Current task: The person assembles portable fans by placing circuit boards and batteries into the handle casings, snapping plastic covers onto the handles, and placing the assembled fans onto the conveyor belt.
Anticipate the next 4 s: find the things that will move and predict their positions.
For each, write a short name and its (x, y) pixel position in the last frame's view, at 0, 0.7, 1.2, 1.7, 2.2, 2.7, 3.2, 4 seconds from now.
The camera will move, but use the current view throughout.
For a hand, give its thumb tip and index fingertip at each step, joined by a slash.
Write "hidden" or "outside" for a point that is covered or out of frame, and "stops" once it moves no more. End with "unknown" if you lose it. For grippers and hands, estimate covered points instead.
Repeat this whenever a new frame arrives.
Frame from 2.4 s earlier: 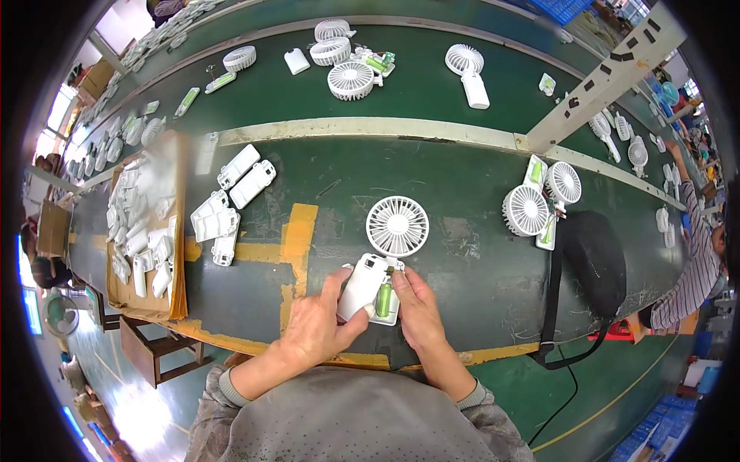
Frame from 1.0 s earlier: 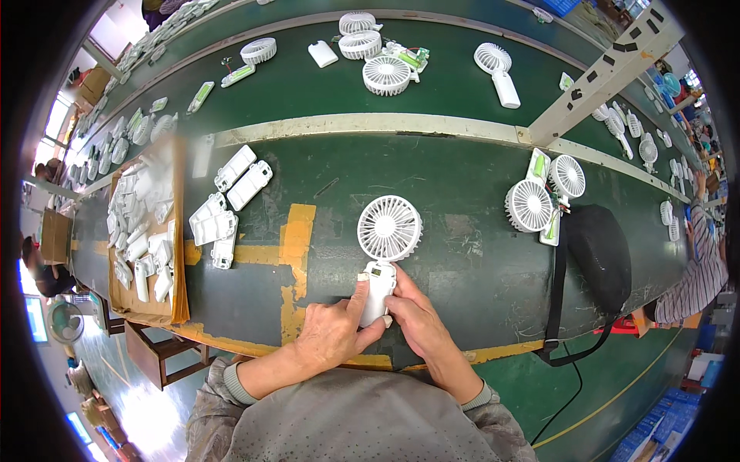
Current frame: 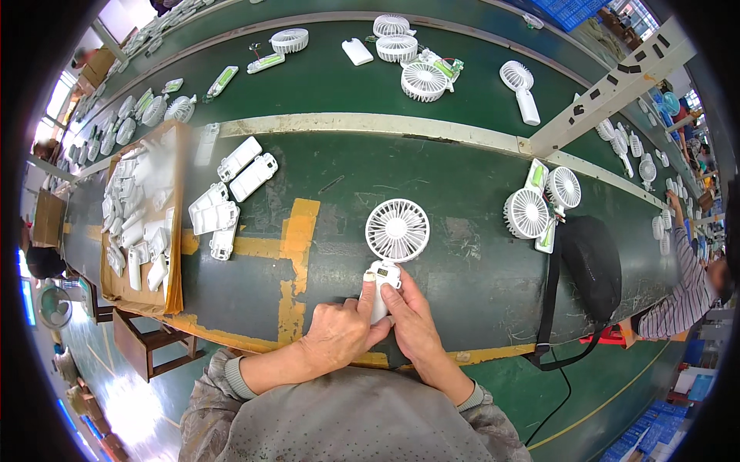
white handheld fan: (393, 254) (403, 257) (407, 260) (400, 243) (323, 79) (460, 77) stops
white plastic handle cover: (380, 291) (384, 297) (386, 298) (380, 282) (313, 96) (462, 97) stops
white handheld fan: (283, 47) (283, 47) (283, 47) (283, 47) (283, 47) (332, 35) (350, 51) (426, 166)
left hand: (386, 324)/(365, 277) (383, 310)/(378, 303) (383, 314)/(374, 304) (379, 300)/(378, 296) (321, 121)/(324, 93) (322, 74)/(323, 58) (340, 92)/(353, 81) (354, 220)/(361, 194)
right hand: (386, 286)/(386, 263) (393, 287)/(385, 266) (395, 289)/(389, 266) (390, 272)/(383, 253) (387, 269)/(374, 262) (388, 274)/(375, 264) (386, 268)/(374, 258) (395, 264)/(400, 241)

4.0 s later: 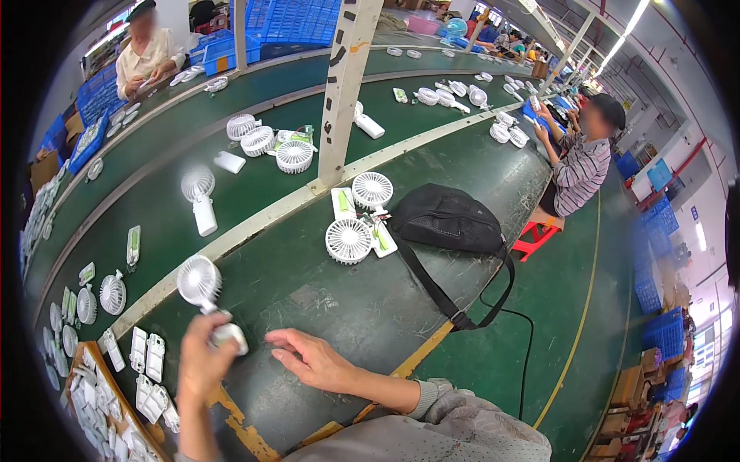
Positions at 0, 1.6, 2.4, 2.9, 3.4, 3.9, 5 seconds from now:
white handheld fan: (208, 299) (226, 379) (245, 378) (247, 361) (257, 361) (250, 360) (254, 352)
left hand: (231, 343)/(224, 321) (212, 385)/(196, 346) (248, 362)/(227, 330) (271, 373)/(260, 370) (289, 362)/(279, 363) (273, 371)/(272, 369) (273, 379)/(268, 374)
right hand: (279, 355)/(272, 336) (303, 353)/(292, 360) (297, 391)/(290, 390) (289, 368)/(286, 372) (299, 351)/(295, 352) (291, 355)/(284, 355) (285, 351)/(276, 361)

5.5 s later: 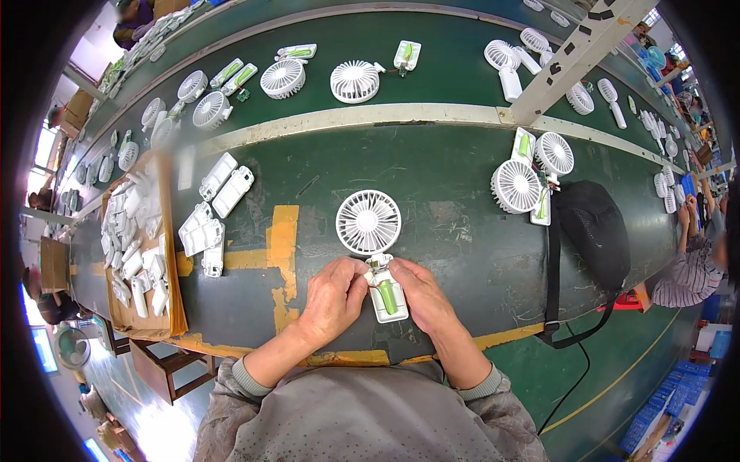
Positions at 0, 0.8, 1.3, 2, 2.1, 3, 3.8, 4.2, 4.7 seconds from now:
white handheld fan: (376, 246) (374, 248) (376, 249) (393, 247) (387, 246) (371, 244) (373, 244) (364, 247) (376, 246)
white plastic handle cover: (232, 191) (232, 191) (232, 191) (232, 191) (241, 178) (318, 257) (320, 258) (310, 265) (354, 283)
left hand: (362, 281)/(362, 274) (365, 295)/(380, 273) (372, 284)/(369, 267) (311, 247)/(313, 233) (258, 211)/(250, 195) (300, 275)/(298, 242) (306, 281)/(301, 249) (303, 290)/(291, 266) (355, 311)/(333, 267)
right hand: (393, 262)/(374, 265) (381, 283)/(372, 265) (388, 264)/(375, 268) (396, 264)/(383, 261) (391, 265)/(379, 262) (372, 260)/(357, 259) (373, 259)/(360, 259) (368, 265)/(355, 262) (389, 269)/(375, 257)

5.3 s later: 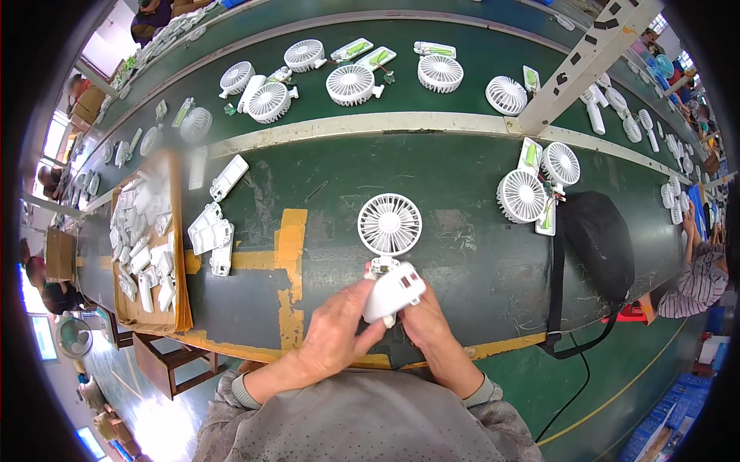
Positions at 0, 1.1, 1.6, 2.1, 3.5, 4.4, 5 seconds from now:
white handheld fan: (387, 249) (379, 250) (381, 254) (389, 253) (410, 252) (280, 37) (303, 40)
white plastic handle cover: (393, 292) (371, 294) (373, 296) (382, 295) (388, 292) (269, 74) (298, 66)
white fan with open handle: (350, 84) (350, 84) (350, 84) (350, 84) (350, 84) (350, 84) (470, 64)
left hand: (380, 322)/(368, 280) (375, 321)/(353, 278) (374, 325)/(359, 284) (385, 322)/(365, 287) (117, 205)/(132, 200) (270, 81)/(262, 67) (318, 58)/(308, 46)
right hand: (393, 280)/(383, 263) (385, 301)/(372, 263) (378, 295)/(374, 263) (389, 284)/(382, 265) (394, 277)/(387, 262) (425, 135)/(445, 107) (464, 104)/(479, 72)

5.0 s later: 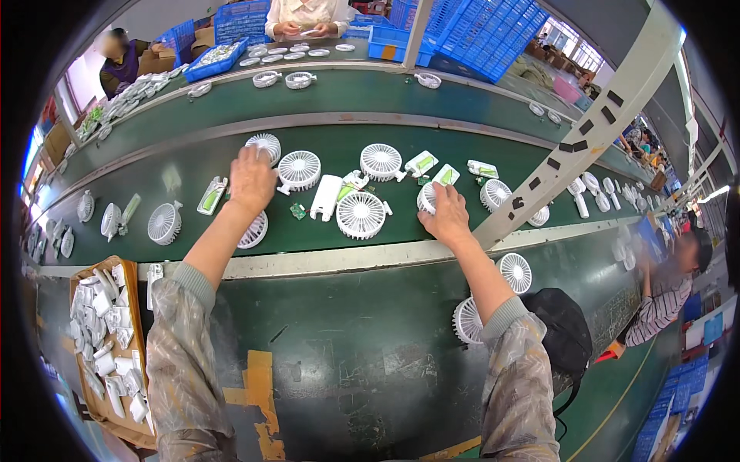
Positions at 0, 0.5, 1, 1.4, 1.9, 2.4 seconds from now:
white handheld fan: (260, 155) (289, 163) stops
white plastic handle cover: (255, 189) (280, 184) stops
white fan with open handle: (435, 196) (403, 206) (507, 323) (510, 390) (484, 383) (478, 375)
white fan with open handle: (361, 215) (361, 215) (431, 339) (397, 383) (414, 388) (426, 393)
white fan with open handle: (298, 170) (350, 170) (457, 271) (479, 321) (464, 301) (467, 289)
left hand: (274, 170)/(264, 155) (342, 185)/(324, 166) (404, 268)/(415, 265) (376, 298)/(377, 293) (407, 332)/(406, 295) (440, 316)/(431, 273)
right hand: (420, 219)/(435, 183) (404, 192)/(393, 197) (461, 319)/(467, 286) (434, 390)/(475, 358) (426, 383)/(460, 353) (456, 364)/(483, 336)

